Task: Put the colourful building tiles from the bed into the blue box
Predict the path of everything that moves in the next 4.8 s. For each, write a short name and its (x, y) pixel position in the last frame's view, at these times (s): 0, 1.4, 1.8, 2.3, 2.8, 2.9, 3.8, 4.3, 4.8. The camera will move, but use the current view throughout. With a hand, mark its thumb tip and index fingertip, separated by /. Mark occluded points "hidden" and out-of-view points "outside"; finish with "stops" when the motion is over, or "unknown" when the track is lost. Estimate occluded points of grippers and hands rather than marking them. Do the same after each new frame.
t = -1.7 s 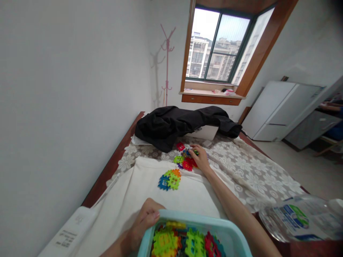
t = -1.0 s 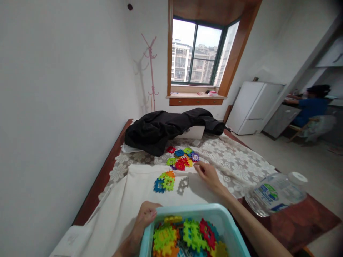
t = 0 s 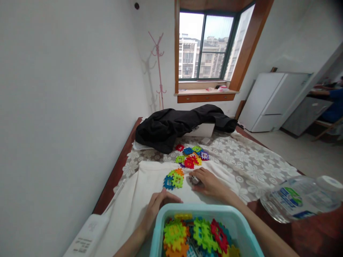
grey frame tile: (194, 179) (183, 183) (184, 185) (180, 189) (178, 185) (178, 185) (182, 188) stops
small white window insert: hidden (190, 179) (190, 183) (193, 180) (190, 182) (189, 181) (185, 187) stops
right hand: (193, 189)/(189, 177) (193, 179)/(194, 177) (191, 183)/(191, 181) (192, 180)/(193, 177) (191, 183)/(189, 179) (190, 183)/(190, 179) (186, 187)/(190, 188) stops

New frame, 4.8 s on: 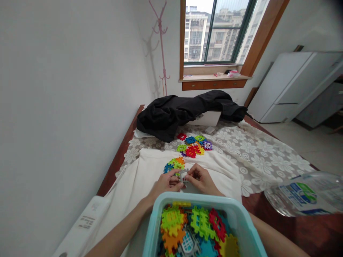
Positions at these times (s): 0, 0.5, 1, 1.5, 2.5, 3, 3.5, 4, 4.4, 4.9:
grey frame tile: (182, 177) (181, 174) (182, 177) (182, 178) (206, 173) hidden hidden hidden hidden hidden
small white window insert: (184, 176) (181, 173) (183, 176) (183, 177) (207, 174) hidden hidden hidden hidden hidden
lime green window tile: (180, 166) (180, 166) (180, 166) (180, 166) (180, 166) (179, 173) (178, 179) (179, 180) (178, 182) (181, 181)
blue window tile: (168, 168) (168, 168) (168, 168) (168, 168) (168, 170) (170, 174) (170, 179) (169, 177) (169, 181) (171, 176)
orange square tile: (181, 161) (181, 161) (181, 161) (181, 161) (181, 161) (181, 161) (179, 163) (181, 165) (182, 168) (191, 166)
left hand: (185, 185)/(184, 173) (183, 177)/(179, 169) (183, 179)/(181, 178) (184, 182)/(183, 182) (174, 173)/(172, 162) (177, 179)/(179, 170) (175, 182)/(180, 172) (173, 179)/(178, 162) (168, 186)/(178, 165) (172, 177)/(177, 166)
right hand: (185, 176)/(190, 177) (186, 180)/(185, 171) (185, 179)/(185, 172) (187, 179)/(185, 170) (213, 174)/(205, 166) (189, 177)/(185, 170) (188, 180)/(184, 164) (190, 179)/(183, 165) (190, 178)/(183, 166) (196, 166)/(194, 170)

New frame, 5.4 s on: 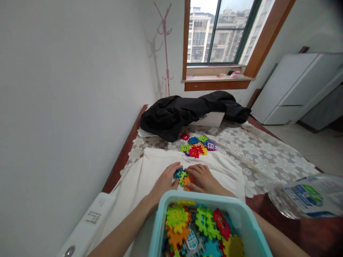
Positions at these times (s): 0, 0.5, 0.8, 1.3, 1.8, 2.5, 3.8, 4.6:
lime green window tile: (183, 178) (183, 178) (185, 179) (187, 179) (188, 177) (186, 177) (187, 179) (200, 183)
blue window tile: (178, 173) (178, 171) (178, 175) (179, 176) (178, 174) (183, 184) hidden (177, 209)
orange square tile: (189, 183) (190, 180) (192, 180) (195, 181) (193, 182) (193, 177) (195, 180) (205, 182)
left hand: (175, 181)/(184, 167) (173, 175)/(180, 166) (172, 180)/(181, 171) (174, 182)/(184, 170) (171, 181)/(179, 169) (183, 177)/(184, 173) (185, 179)/(182, 175) (170, 191)/(194, 188)
right hand: (189, 184)/(185, 172) (189, 182)/(187, 172) (190, 183)/(188, 175) (193, 183)/(188, 174) (192, 181)/(191, 175) (192, 182)/(192, 177) (190, 184)/(186, 171) (218, 174)/(198, 167)

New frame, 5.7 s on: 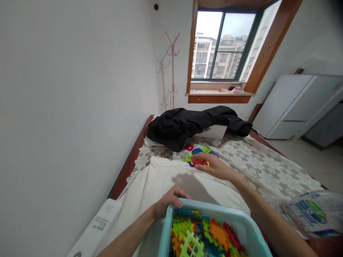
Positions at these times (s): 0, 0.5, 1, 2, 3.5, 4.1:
light blue plastic box: (210, 233) (209, 223) (209, 222) (208, 223) (207, 221) (207, 221)
bunch of green, orange and red tiles: (195, 161) (195, 161) (197, 167) (207, 199) hidden hidden
blue square tile: (197, 151) (197, 151) (197, 151) (197, 151) (197, 151) (194, 169)
left hand: (180, 207)/(194, 207) (177, 201)/(189, 197) (177, 200)/(189, 196) (178, 199)/(189, 195) (177, 200)/(191, 197) (177, 200)/(191, 198)
right hand: (196, 170)/(190, 163) (196, 160)/(193, 158) unknown

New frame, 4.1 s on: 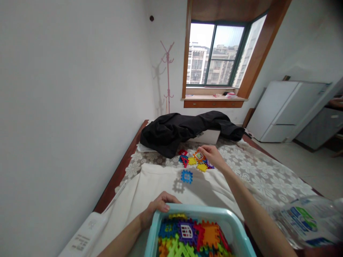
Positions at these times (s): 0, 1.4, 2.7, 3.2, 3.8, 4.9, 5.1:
blue square tile: (186, 176) (176, 191) (188, 241) hidden hidden hidden hidden
green and blue tiles: hidden (201, 157) (201, 158) (207, 151) (205, 151) hidden hidden
bunch of yellow, grey and red tiles: (193, 163) (193, 163) (193, 163) (193, 163) (193, 163) (198, 163) (198, 157)
right hand: (198, 148)/(199, 155) (180, 199)/(172, 188) (202, 162)/(200, 158) (210, 155)/(208, 153) (205, 150)/(205, 148) (204, 169)/(202, 163) (202, 159)/(200, 155)

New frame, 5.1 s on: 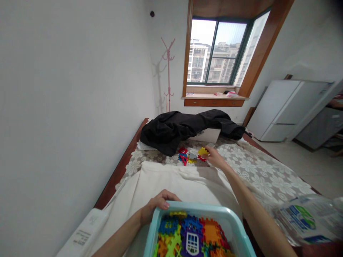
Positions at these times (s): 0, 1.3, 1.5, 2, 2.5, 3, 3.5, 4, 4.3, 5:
light blue plastic box: (197, 233) (197, 230) (197, 231) (199, 237) (199, 243) (198, 242) (199, 244) (201, 247) (202, 250) (202, 252)
bunch of yellow, grey and red tiles: (198, 155) (186, 160) (184, 160) (186, 162) (195, 161) (198, 249) stops
red tile: (183, 151) (183, 151) (183, 151) (183, 151) (183, 151) (183, 151) (188, 159) stops
left hand: (167, 209)/(183, 206) (166, 210)/(183, 208) (167, 210)/(183, 208) (167, 211)/(184, 209) (168, 211)/(184, 209) (168, 212)/(182, 210) (168, 212)/(184, 210) (162, 219)/(186, 208) stops
right hand: (202, 157)/(200, 153) (188, 161)/(185, 152) (185, 164)/(183, 153) (186, 164)/(185, 155) (198, 168)/(193, 151) (183, 160)/(181, 155) (187, 162)/(186, 157) stops

